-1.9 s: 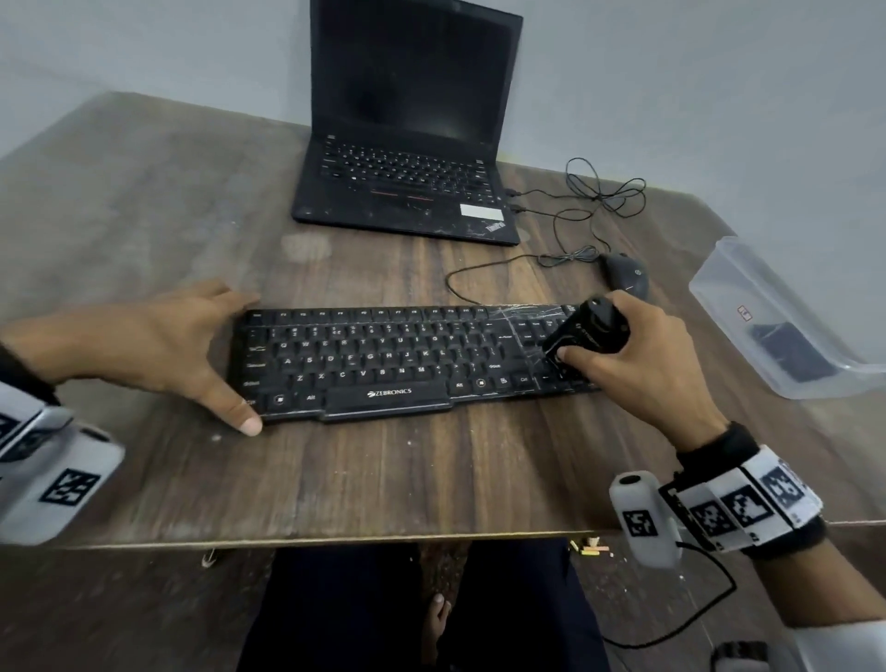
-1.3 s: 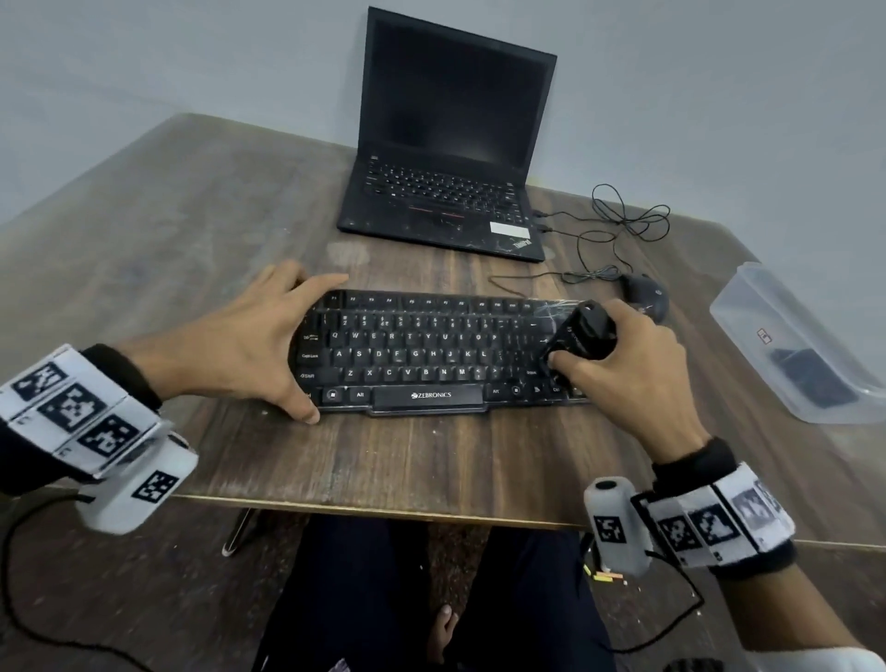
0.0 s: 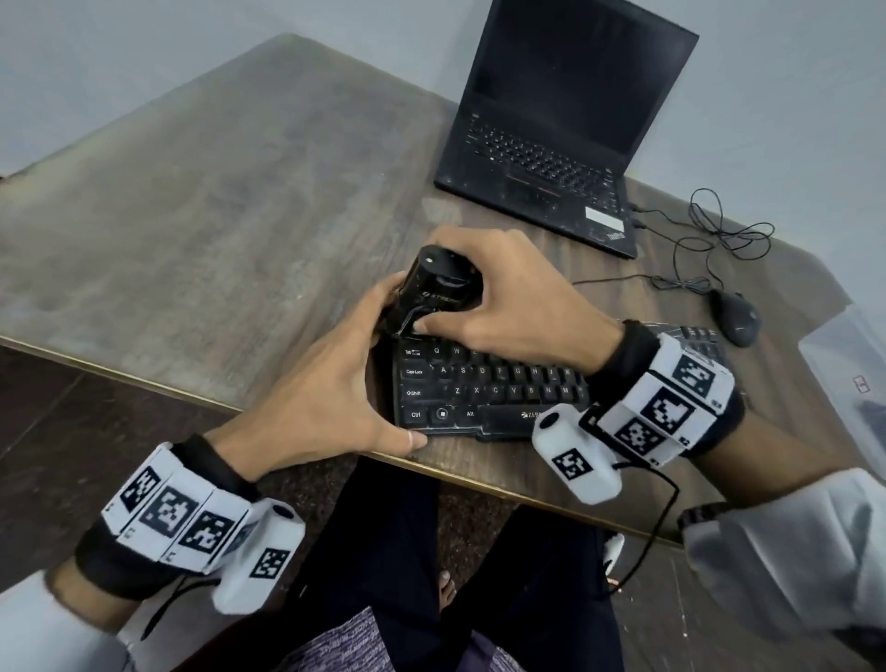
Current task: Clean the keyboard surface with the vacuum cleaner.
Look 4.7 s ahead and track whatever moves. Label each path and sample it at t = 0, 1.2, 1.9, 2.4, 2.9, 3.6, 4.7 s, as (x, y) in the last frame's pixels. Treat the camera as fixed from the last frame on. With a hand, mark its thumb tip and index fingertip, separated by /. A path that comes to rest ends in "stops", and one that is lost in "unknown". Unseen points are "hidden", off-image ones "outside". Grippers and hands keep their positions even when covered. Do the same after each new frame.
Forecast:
black full-size keyboard: (554, 382) (556, 374) (565, 375) (579, 369) (586, 374) (592, 356) (602, 352)
small black handheld vacuum cleaner: (432, 287) (410, 279) (456, 275) (654, 296) (446, 302) (622, 285) (493, 344)
left hand: (426, 446)/(412, 277) (422, 443)/(406, 273) (423, 451)/(410, 275) (428, 451)/(409, 271) (426, 449)/(413, 278) (440, 436)/(439, 269) (446, 432)/(440, 270)
right hand: (419, 320)/(433, 289) (413, 312)/(420, 278) (450, 314)/(458, 279) (634, 328)/(640, 296) (445, 338)/(449, 301) (600, 315)/(614, 274) (489, 382)/(489, 325)

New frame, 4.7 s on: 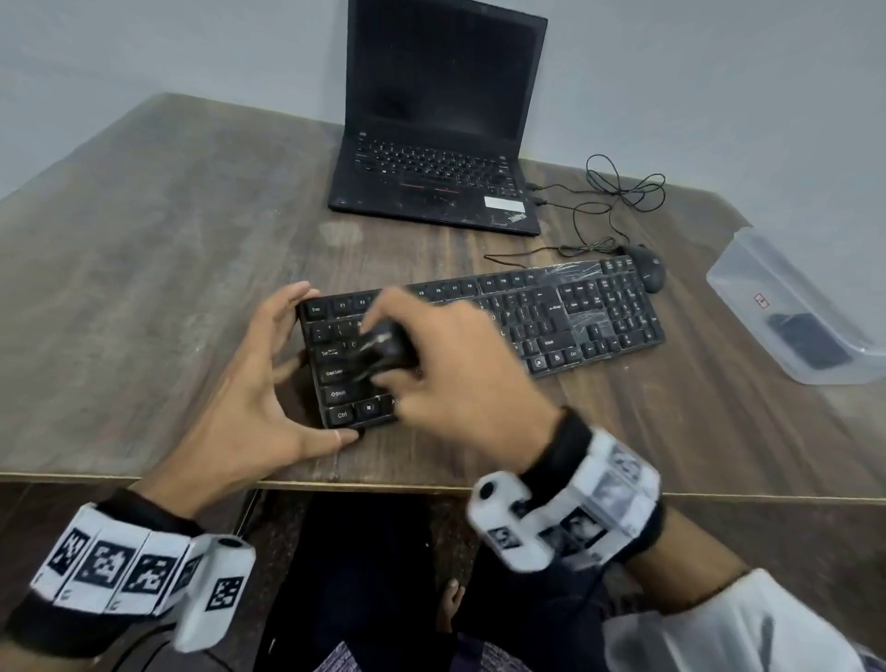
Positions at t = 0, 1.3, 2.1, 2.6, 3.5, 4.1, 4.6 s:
black full-size keyboard: (491, 333) (489, 336) (485, 334) (478, 327) (480, 330) (478, 331) (467, 336)
small black handheld vacuum cleaner: (383, 351) (370, 407) (522, 346) (507, 310) (550, 237) (574, 242) (481, 267)
right hand: (389, 387)/(374, 333) (369, 445)/(367, 395) (514, 378)/(514, 342) (503, 340)/(507, 301) (537, 262)/(555, 234) (555, 265)/(569, 232) (479, 296)/(471, 261)

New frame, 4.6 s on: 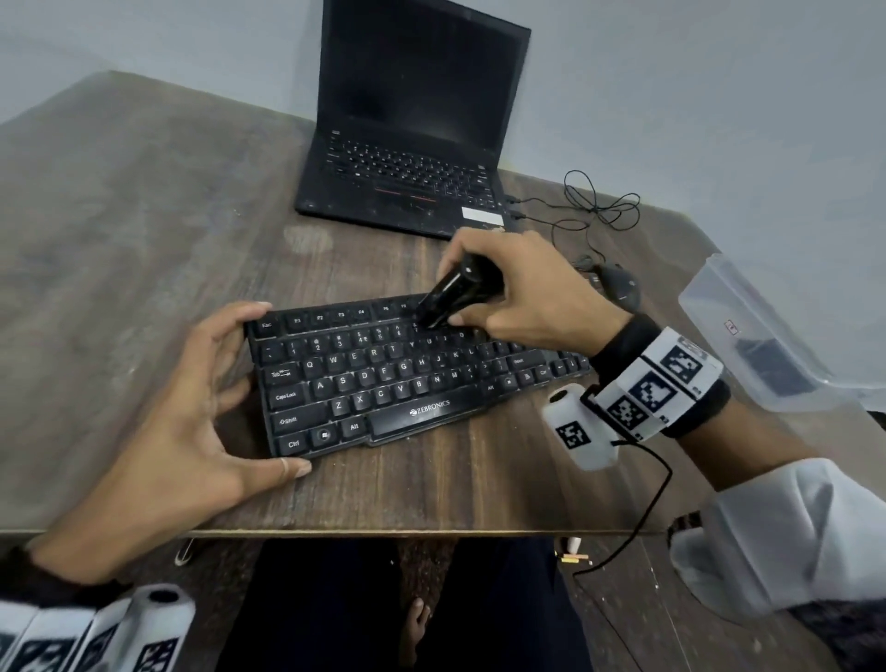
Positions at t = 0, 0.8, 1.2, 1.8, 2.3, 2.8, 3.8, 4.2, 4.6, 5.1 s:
small black handheld vacuum cleaner: (460, 288) (477, 283) (529, 259) (251, 272) (253, 355) (296, 399) (425, 390) (567, 357) (588, 325) (567, 329)
left hand: (314, 479)/(284, 319) (313, 480)/(254, 298) (316, 483)/(260, 302) (312, 465)/(220, 283) (305, 466)/(225, 283) (277, 470)/(260, 306) (275, 444)/(259, 308) (273, 448)/(263, 312) (277, 444)/(266, 313) (328, 454)/(330, 327)
right hand: (456, 319)/(449, 282) (471, 316)/(468, 280) (516, 289)/(516, 251) (260, 310)/(272, 264) (252, 386)/(243, 337) (278, 438)/(286, 388) (429, 420)/(409, 381) (553, 385)/(557, 347) (577, 355)/(583, 325) (563, 353)/(575, 328)

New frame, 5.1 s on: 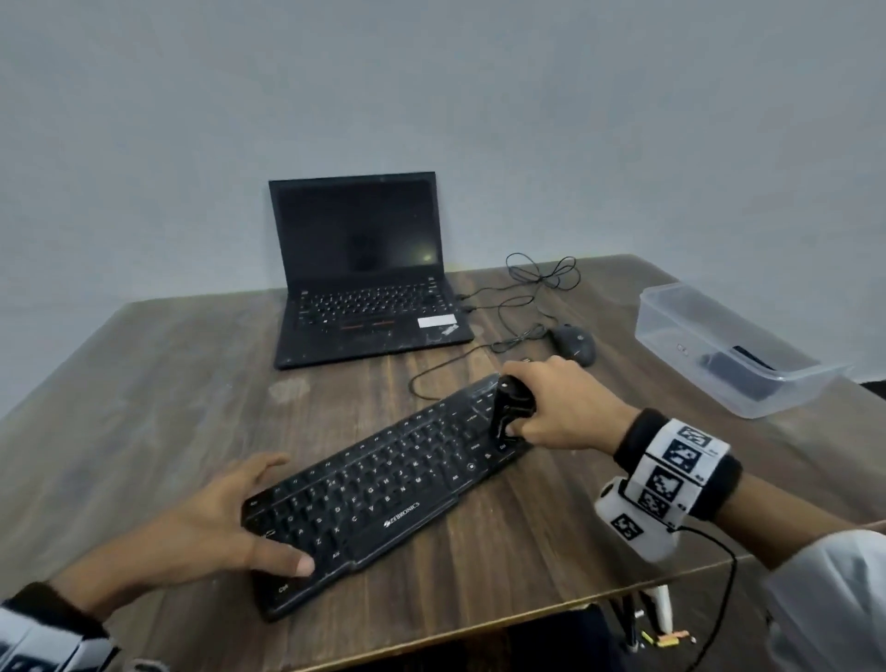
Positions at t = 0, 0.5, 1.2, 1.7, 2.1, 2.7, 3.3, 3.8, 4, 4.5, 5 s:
black full-size keyboard: (404, 478) (426, 463) (388, 455) (381, 462) (376, 466) (382, 463) (383, 462) (373, 470) (368, 470) (364, 472) (361, 470)
small black handheld vacuum cleaner: (509, 405) (516, 404) (467, 411) (469, 432) (478, 428) (462, 449) (504, 375) (442, 404) (502, 366) (469, 372) (481, 393)
left hand: (300, 586)/(304, 466) (433, 533)/(397, 423) (366, 546)/(370, 412) (365, 553)/(359, 407) (365, 554)/(352, 410) (366, 553)/(356, 403) (368, 556)/(356, 396) (342, 559)/(347, 417) (344, 571)/(342, 421) (359, 568)/(352, 410) (362, 578)/(344, 416)
right hand: (514, 427)/(515, 402) (520, 426)/(522, 405) (465, 439)/(472, 413) (472, 454)/(475, 420) (472, 447)/(478, 414) (464, 468)/(464, 443) (493, 398)/(500, 381) (444, 424)/(428, 398) (494, 385)/(490, 361) (462, 389)/(459, 367) (481, 410)/(480, 388)

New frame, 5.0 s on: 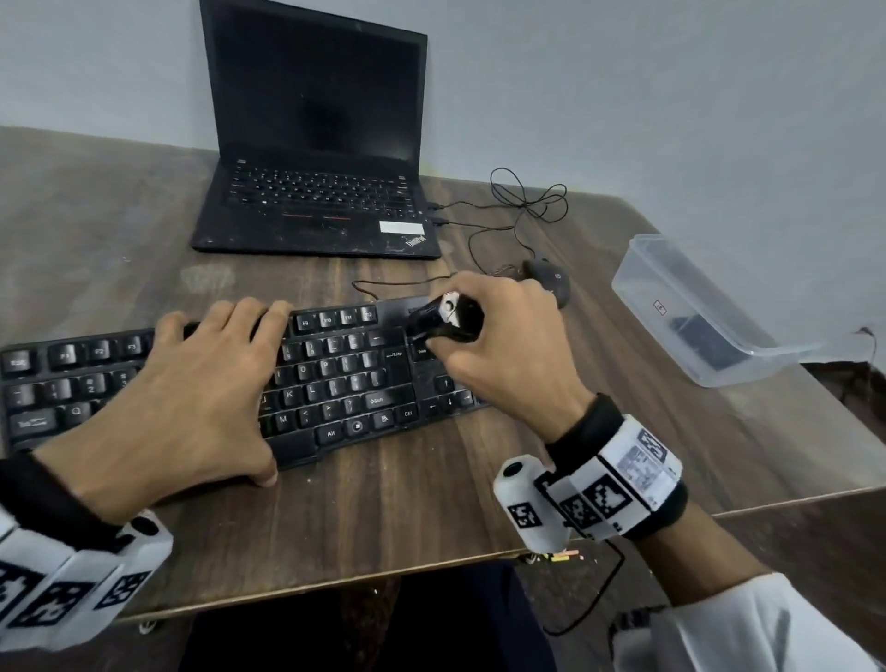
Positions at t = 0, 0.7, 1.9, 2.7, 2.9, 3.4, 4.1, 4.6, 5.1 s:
small black handheld vacuum cleaner: (444, 319) (529, 290) (514, 285) (526, 302) (537, 298) (532, 294) (533, 283) (505, 287) (522, 282)
right hand: (440, 339)/(444, 313) (509, 304)/(520, 282) (491, 299)/(518, 294) (500, 306)/(519, 302) (524, 298)/(532, 296) (524, 300)/(517, 297) (513, 288)/(527, 284) (478, 296)/(497, 290) (494, 289)/(516, 289)

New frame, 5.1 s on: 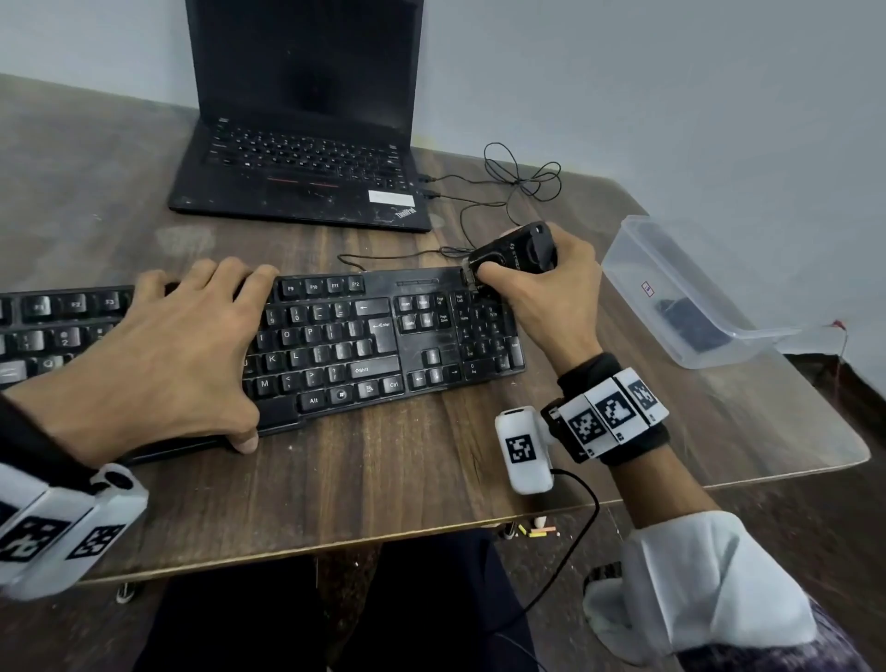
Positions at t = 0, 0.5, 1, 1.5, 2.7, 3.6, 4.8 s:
black full-size keyboard: (266, 358) (266, 355) (268, 356) (269, 355) (311, 355) (303, 359) (289, 377)
small black handheld vacuum cleaner: (512, 254) (510, 255) (502, 259) (505, 261) hidden (523, 617) (489, 640)
left hand: (256, 465)/(259, 281) (253, 465)/(253, 285) (247, 473)/(257, 282) (246, 471)/(258, 282) (246, 457)/(285, 313) (255, 445)/(280, 306) outside/(504, 583)
right hand: (484, 260)/(506, 262) (475, 267)/(498, 253) (473, 276)/(481, 255) (477, 273)/(489, 259) unknown

